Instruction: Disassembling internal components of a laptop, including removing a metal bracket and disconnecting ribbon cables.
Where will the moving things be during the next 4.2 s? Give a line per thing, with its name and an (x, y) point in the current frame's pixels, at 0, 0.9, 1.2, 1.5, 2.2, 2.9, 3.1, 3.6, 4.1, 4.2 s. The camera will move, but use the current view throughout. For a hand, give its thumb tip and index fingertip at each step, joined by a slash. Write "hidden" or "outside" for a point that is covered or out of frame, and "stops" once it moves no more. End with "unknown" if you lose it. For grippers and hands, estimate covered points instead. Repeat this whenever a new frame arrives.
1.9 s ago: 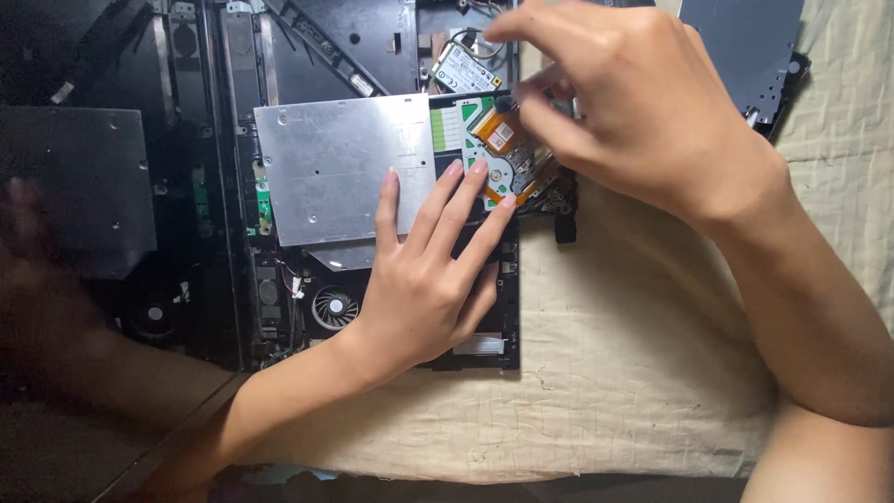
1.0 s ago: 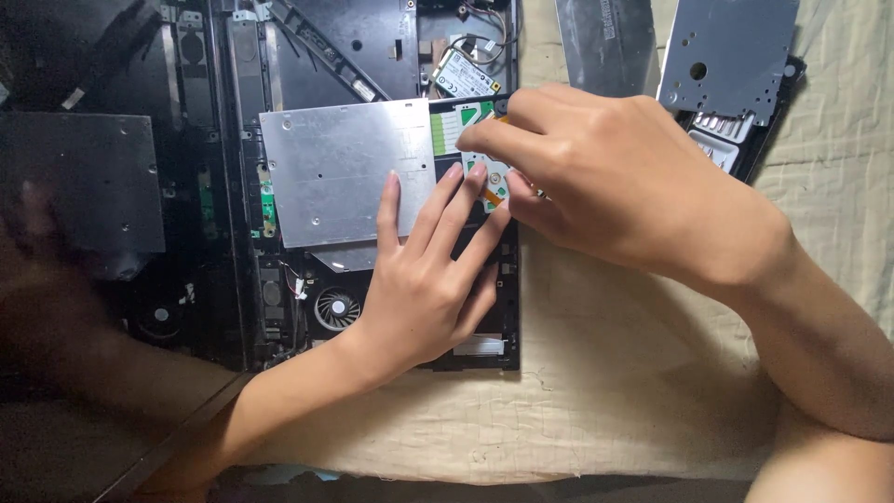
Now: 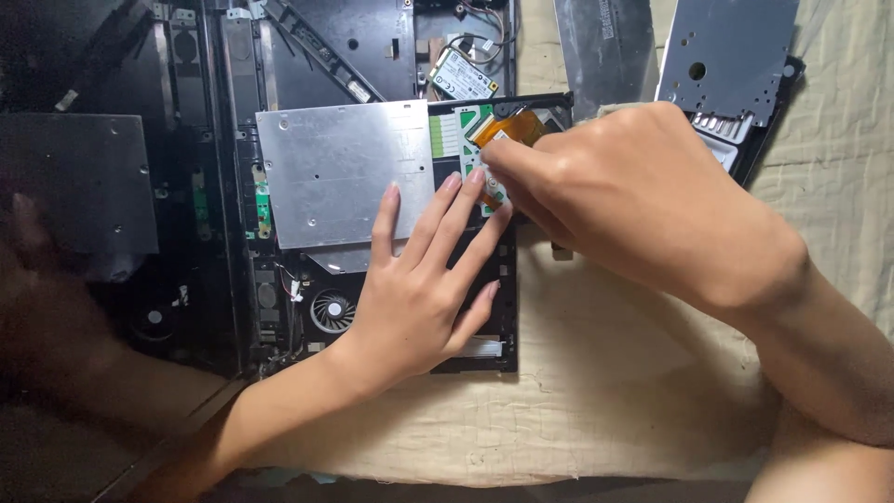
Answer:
small silver screwdriver: hidden hidden hidden hidden hidden (522, 157) (549, 169) (534, 189) hidden hidden
right hand: (507, 166)/(549, 177) (503, 183)/(492, 159) (503, 171)/(524, 170) (511, 159)/(558, 181) (505, 157)/(539, 175) (508, 167)/(503, 148) (537, 186)/(502, 146) (503, 189)/(496, 160) (497, 187)/(496, 180) (506, 189)/(485, 165)

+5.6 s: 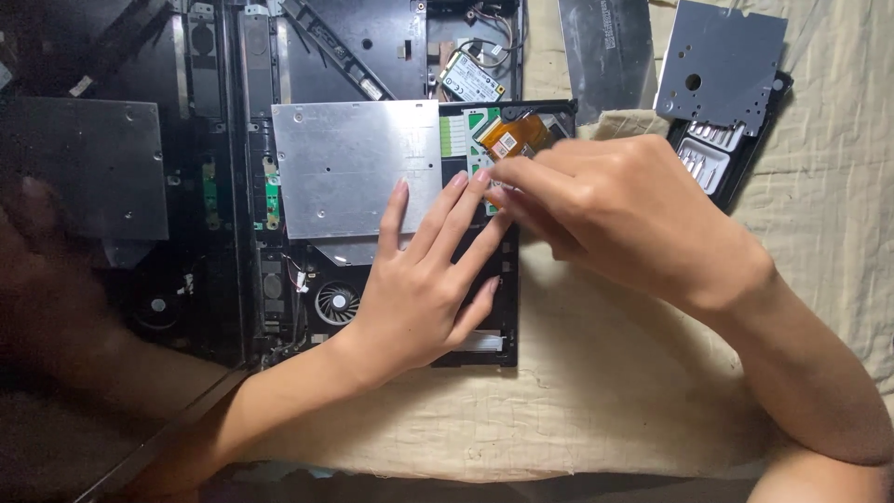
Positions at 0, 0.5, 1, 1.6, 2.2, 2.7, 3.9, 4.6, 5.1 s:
right hand: (501, 199)/(497, 166) (512, 192)/(486, 166) (513, 196)/(491, 168) (505, 192)/(492, 175) (503, 195)/(523, 189) (530, 189)/(486, 177) (517, 193)/(489, 172) (515, 199)/(483, 173) (504, 195)/(525, 193)

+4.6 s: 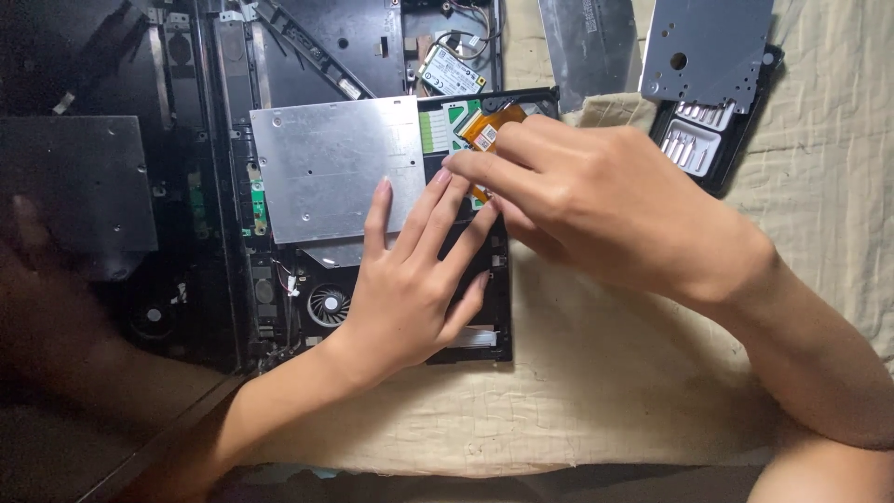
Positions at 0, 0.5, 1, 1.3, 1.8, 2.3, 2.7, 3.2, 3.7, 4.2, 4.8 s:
small silver screwdriver: hidden hidden hidden hidden hidden (600, 166) (612, 170) hidden hidden hidden (578, 162)
right hand: (498, 192)/(463, 168) (486, 188)/(508, 186) (492, 176)/(467, 164) (500, 162)/(499, 154) (553, 141)/(564, 142) (592, 172)/(568, 151) (591, 171)/(580, 149) (578, 156)/(568, 141) (552, 162)/(570, 164) (572, 157)/(540, 130) (581, 168)/(544, 128)

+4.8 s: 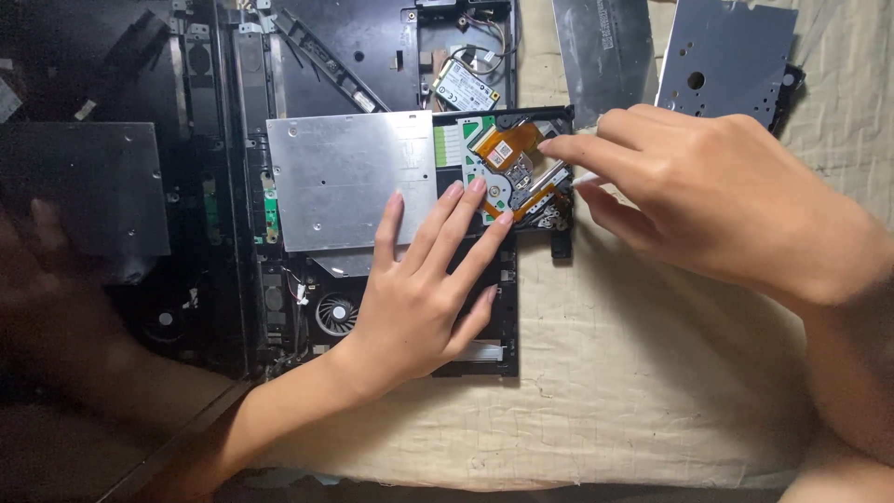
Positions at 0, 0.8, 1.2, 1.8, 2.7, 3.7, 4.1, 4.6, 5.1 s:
right hand: (592, 188)/(556, 147) (583, 173)/(564, 153) (582, 175)/(567, 156) (588, 171)/(566, 150) (591, 176)/(564, 148) (579, 177)/(560, 159) (576, 177)/(562, 159) stops

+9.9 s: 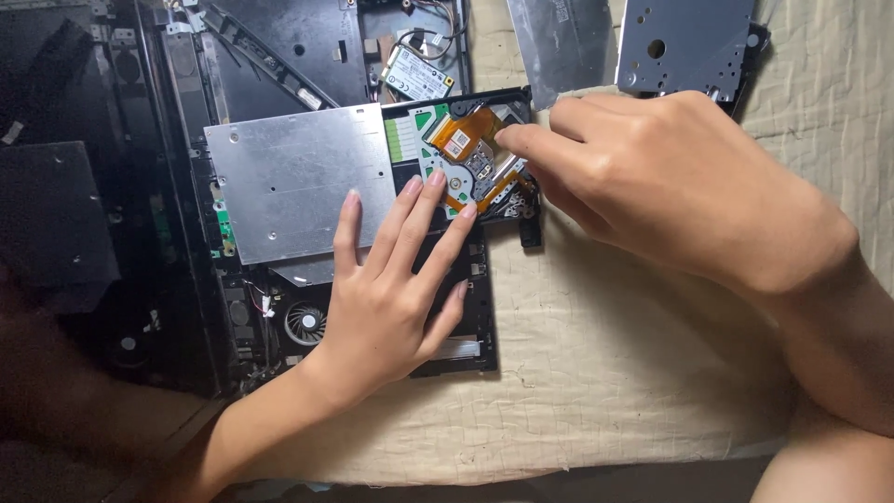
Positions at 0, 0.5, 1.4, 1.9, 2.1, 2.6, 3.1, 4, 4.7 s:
right hand: (537, 166)/(523, 145) (543, 164)/(525, 145) (553, 162)/(528, 150) (538, 161)/(534, 158) (544, 156)/(542, 159) (535, 164)/(562, 173) (528, 167)/(557, 173) (557, 169)/(511, 146) (542, 163)/(513, 136)

